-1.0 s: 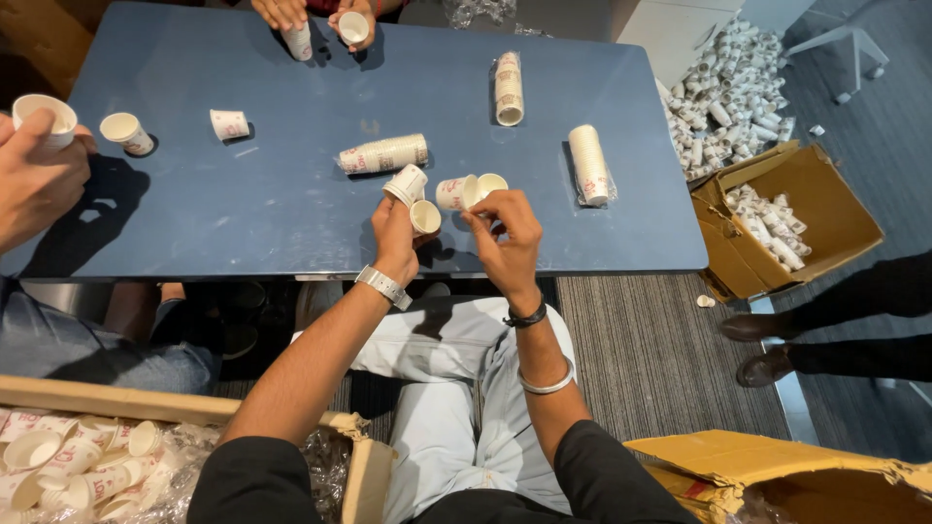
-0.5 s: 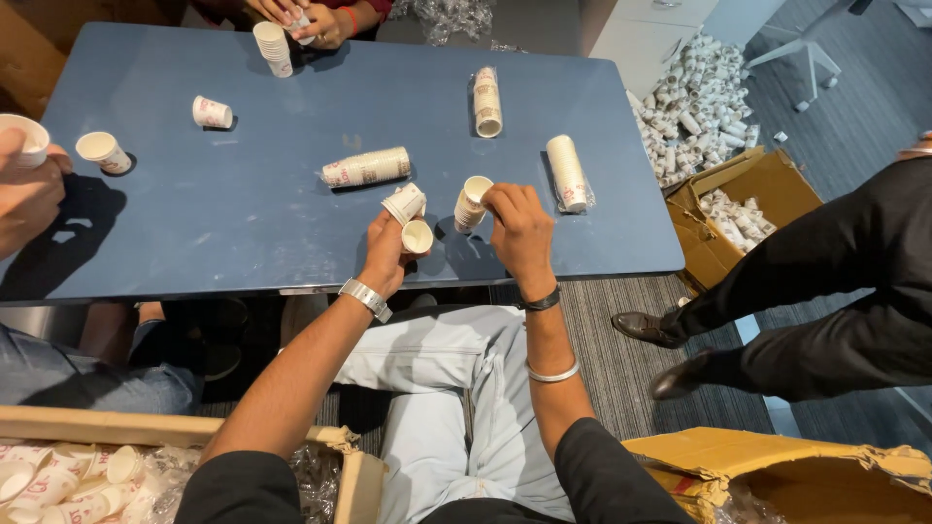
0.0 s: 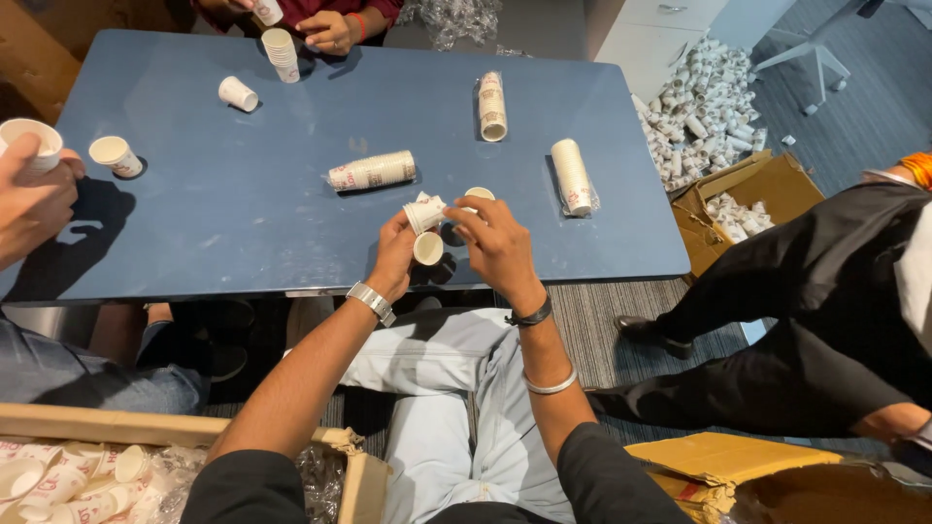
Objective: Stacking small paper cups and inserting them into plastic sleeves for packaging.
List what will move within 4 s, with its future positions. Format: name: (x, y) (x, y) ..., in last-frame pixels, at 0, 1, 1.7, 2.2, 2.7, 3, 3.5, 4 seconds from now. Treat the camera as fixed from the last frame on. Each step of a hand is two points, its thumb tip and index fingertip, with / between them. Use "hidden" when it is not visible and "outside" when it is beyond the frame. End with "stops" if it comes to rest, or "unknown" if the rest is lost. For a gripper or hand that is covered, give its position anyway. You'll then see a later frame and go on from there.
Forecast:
bunch of small paper cups: (427, 229) (424, 229) (425, 230) (425, 232) (418, 237) (401, 222) (408, 223) (383, 212)
small white paper cup: hidden hidden hidden hidden (449, 215) (506, 186) (507, 183) (473, 206)
left hand: (425, 215)/(433, 212) (426, 221)/(435, 218) (429, 221)/(438, 220) (429, 223)/(439, 220) (424, 221)/(436, 221) (410, 212)/(422, 204) (415, 213)/(426, 208) (389, 200)/(400, 196)
right hand: (459, 229)/(448, 208) (491, 200)/(496, 167) (473, 220)/(487, 198) (455, 230)/(466, 187) (450, 235)/(445, 193) (501, 204)/(528, 167) (504, 196)/(516, 177) (481, 203)/(488, 201)

